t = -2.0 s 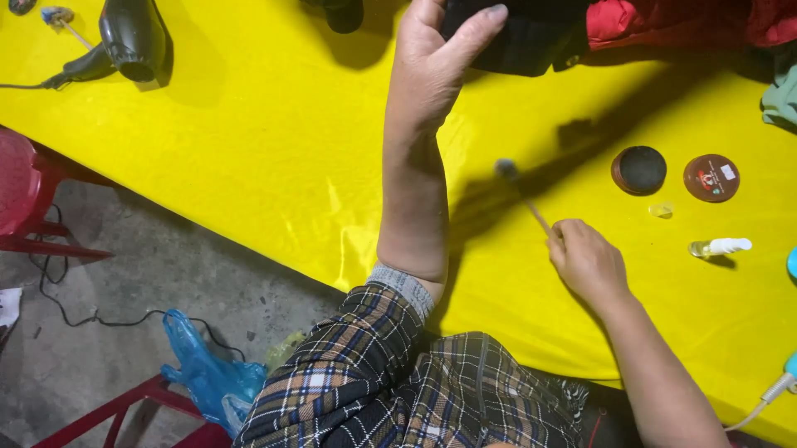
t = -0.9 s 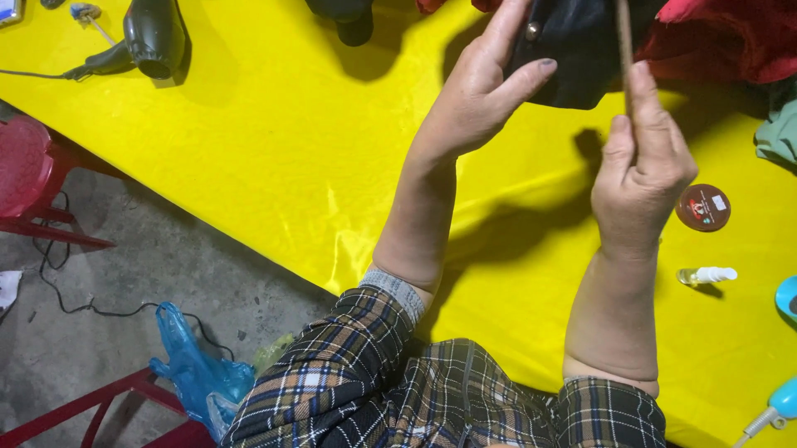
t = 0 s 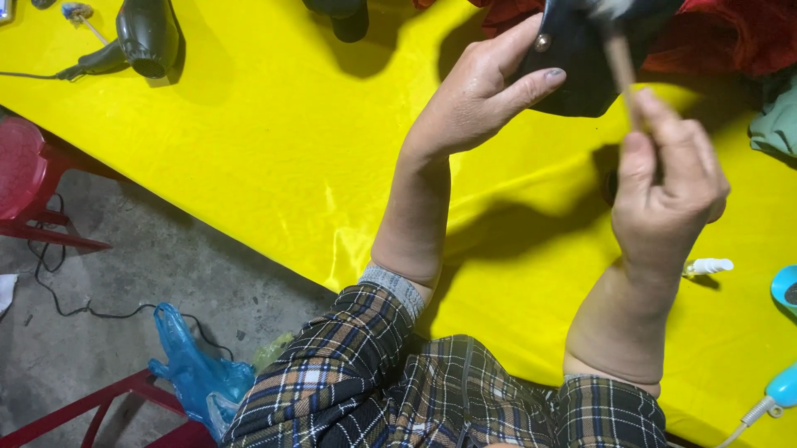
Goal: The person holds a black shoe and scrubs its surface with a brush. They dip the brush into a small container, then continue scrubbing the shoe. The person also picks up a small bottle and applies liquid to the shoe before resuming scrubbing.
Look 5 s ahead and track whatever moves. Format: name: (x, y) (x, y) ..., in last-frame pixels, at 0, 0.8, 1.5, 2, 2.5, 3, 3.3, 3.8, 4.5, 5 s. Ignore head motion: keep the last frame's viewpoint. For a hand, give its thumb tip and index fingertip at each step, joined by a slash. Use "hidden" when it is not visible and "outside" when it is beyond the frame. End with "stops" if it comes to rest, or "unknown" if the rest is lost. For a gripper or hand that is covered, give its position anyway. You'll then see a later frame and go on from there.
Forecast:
wooden-handled brush with blue and white yarn head: (619, 60) (584, 81) (594, 82) (553, 111) (574, 87) (667, 65) (687, 54) (658, 67) (657, 65) (620, 80)
black leather item with metal snaps: (595, 52) (567, 46) (549, 37) (575, 37) (599, 43) (611, 32) (620, 32) (588, 29) (578, 29) (566, 25)
left hand: (561, 73)/(571, 34) (534, 59)/(545, 16) (498, 73)/outside (525, 25)/(526, 17) (509, 44)/outside (555, 12)/outside (561, 23)/(585, 3) (512, 6)/outside (568, 16)/(575, 11) (555, 13)/outside
right hand: (634, 131)/(642, 96) (590, 154)/(590, 134) (596, 148)/(608, 140) (572, 161)/(583, 150) (569, 154)/(579, 142) (643, 118)/(645, 115) (661, 109)/(665, 102) (639, 122)/(634, 111) (636, 117)/(626, 111) (620, 146)/(608, 134)

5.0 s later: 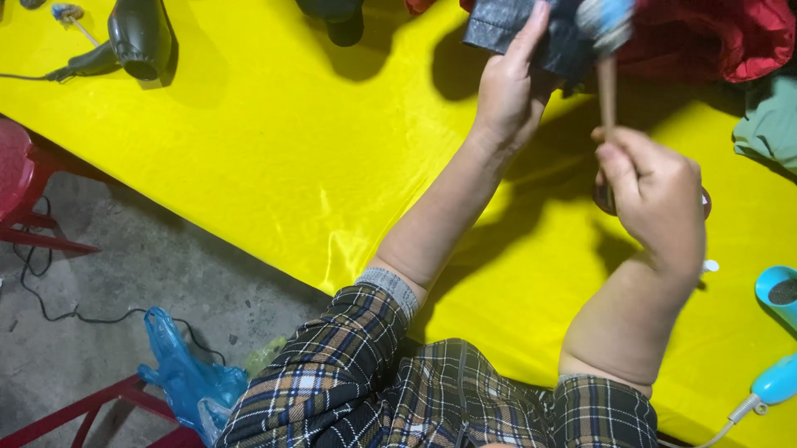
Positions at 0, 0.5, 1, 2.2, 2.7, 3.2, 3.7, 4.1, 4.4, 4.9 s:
wooden-handled brush with blue and white yarn head: (606, 85) (581, 123) (608, 114) (634, 85) (612, 113) (639, 95) (582, 120) (615, 85) (623, 76) (648, 82)
black leather item with metal snaps: (554, 31) (546, 45) (540, 35) (556, 39) (540, 36) (542, 36) (554, 31) (549, 41) (572, 45) (559, 53)
left hand: (544, 19)/(552, 4) (515, 19)/(522, 26) (515, 12)/(531, 13) (513, 10)/outside (509, 13)/(527, 9) (510, 12)/(523, 7) (523, 14)/(535, 1) (527, 19)/(539, 12) (550, 28)/(560, 14) (531, 63)/(546, 52)
right hand: (607, 149)/(595, 137) (608, 167)/(601, 158) (619, 164)/(623, 161) (639, 152)/(634, 145) (632, 172)/(633, 162) (648, 158)/(654, 149) (613, 168)/(612, 158) (621, 148)/(618, 138) (621, 138)/(621, 132) (650, 142)/(651, 137)

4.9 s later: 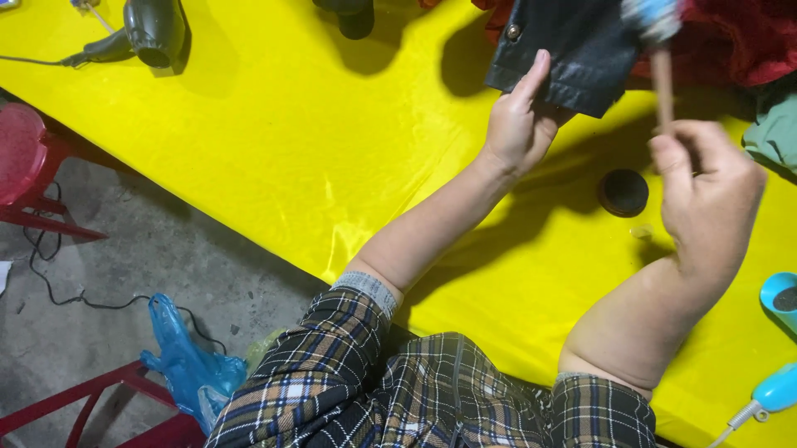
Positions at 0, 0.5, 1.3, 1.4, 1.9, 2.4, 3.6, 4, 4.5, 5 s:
wooden-handled brush with blue and white yarn head: (663, 77) (675, 67) (640, 101) (611, 131) (611, 136) (647, 123) (664, 77) (652, 75) (691, 61) (670, 61)
black leather item with metal snaps: (573, 47) (574, 42) (563, 37) (562, 30) (554, 30) (550, 32) (551, 35) (563, 40) (576, 38) (579, 42)
left hand: (544, 57)/(559, 47) (534, 49)/(559, 38) (526, 45)/(544, 33) (523, 40)/(544, 32) (517, 39)/(537, 28) (511, 34)/(535, 26) (488, 23)/(529, 10) (502, 36)/(531, 18) (509, 36)/(540, 24) (511, 44)/(547, 24)
right hand: (662, 139)/(662, 134) (669, 134)/(670, 133) (649, 158)/(648, 154) (635, 181)/(634, 168) (641, 182)/(643, 173) (670, 172)/(668, 170) (663, 149)/(666, 145) (651, 144)/(652, 139) (674, 131)/(678, 133) (656, 130)/(659, 130)

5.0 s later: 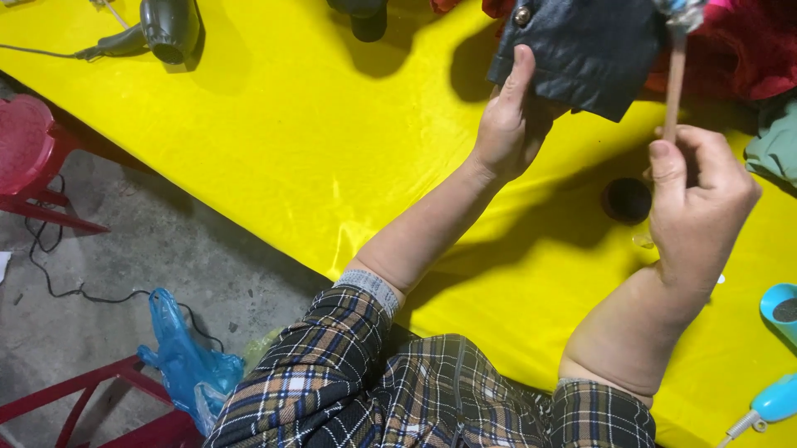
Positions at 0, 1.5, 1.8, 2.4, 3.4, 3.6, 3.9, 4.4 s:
wooden-handled brush with blue and white yarn head: (676, 72) (632, 82) (665, 75) (654, 78) (620, 85) (679, 72) (637, 78) (675, 72)
black leather item with metal snaps: (588, 52) (635, 57) (640, 60) (644, 63) (646, 60) (643, 60) (654, 63) (645, 60)
left hand: (522, 52)/(556, 34) (574, 80)/(576, 38) (587, 94)/(598, 53) (591, 101)/(605, 55) (586, 98)/(602, 55) (586, 100)/(597, 55) (590, 106)/(607, 59) (589, 104)/(605, 59)
right hand: (662, 139)/(664, 139) (628, 152)/(630, 145) (647, 140)/(649, 140) (642, 142)/(643, 139) (623, 156)/(626, 153) (663, 139)/(665, 139) (633, 146)/(636, 142) (657, 138)/(659, 142)

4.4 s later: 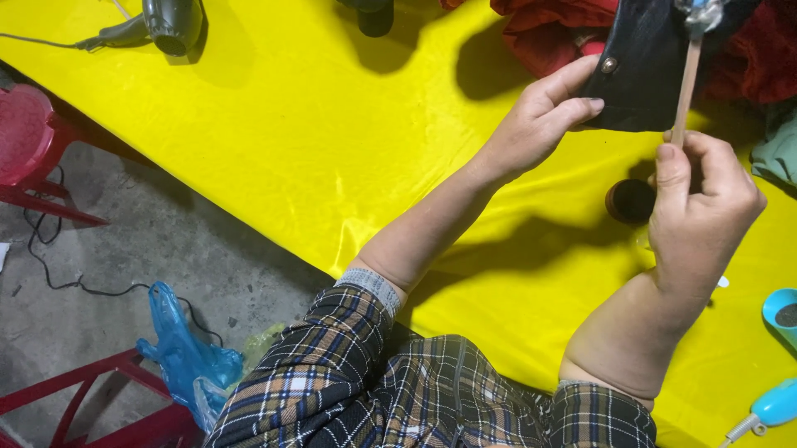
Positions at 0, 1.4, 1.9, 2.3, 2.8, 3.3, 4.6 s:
wooden-handled brush with blue and white yarn head: (689, 75) (635, 102) (615, 119) (658, 84) (642, 76) (616, 84) (620, 99)
black leather item with metal snaps: (658, 62) (604, 46) (609, 37) (594, 51) (613, 60) (609, 63) (559, 42)
left hand: (599, 106)/(616, 60) (550, 89)/(571, 19) (547, 47)/(549, 29) (555, 49)/(538, 57) (569, 71)/(572, 18) (565, 73)/(569, 21) (507, 25)/(546, 15)
right hand: (669, 141)/(670, 146) (637, 164)/(643, 158) (627, 168)/(633, 164) (652, 153)/(656, 152) (633, 143)/(637, 136) (620, 151)/(622, 146) (621, 166)/(619, 163)

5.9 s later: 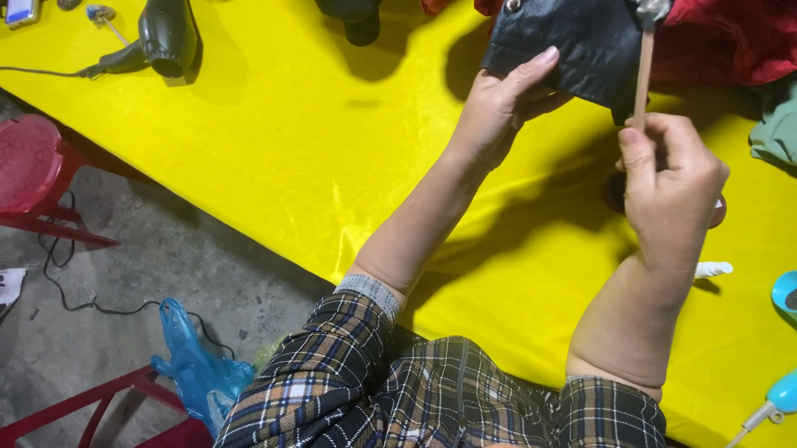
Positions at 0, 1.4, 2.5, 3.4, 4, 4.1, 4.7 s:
wooden-handled brush with blue and white yarn head: (644, 65) (611, 88) (636, 97) (692, 69) (685, 68) (681, 78) (636, 136)
black leather item with metal snaps: (579, 44) (533, 12) (524, 22) (588, 46) (586, 19) (589, 24) (579, 33)
left hand: (553, 60)/(553, 43) (486, 16)/(513, 35) (539, 43)/(547, 30) (570, 60)/(585, 59) (592, 36)/(594, 38) (603, 46)/(601, 36) (572, 42)/(587, 41)
right hand: (629, 127)/(632, 129) (618, 154)/(625, 147) (641, 148)/(634, 144) (675, 133)/(671, 130) (669, 140)/(669, 138) (669, 151)/(669, 145) (656, 191)/(658, 179)

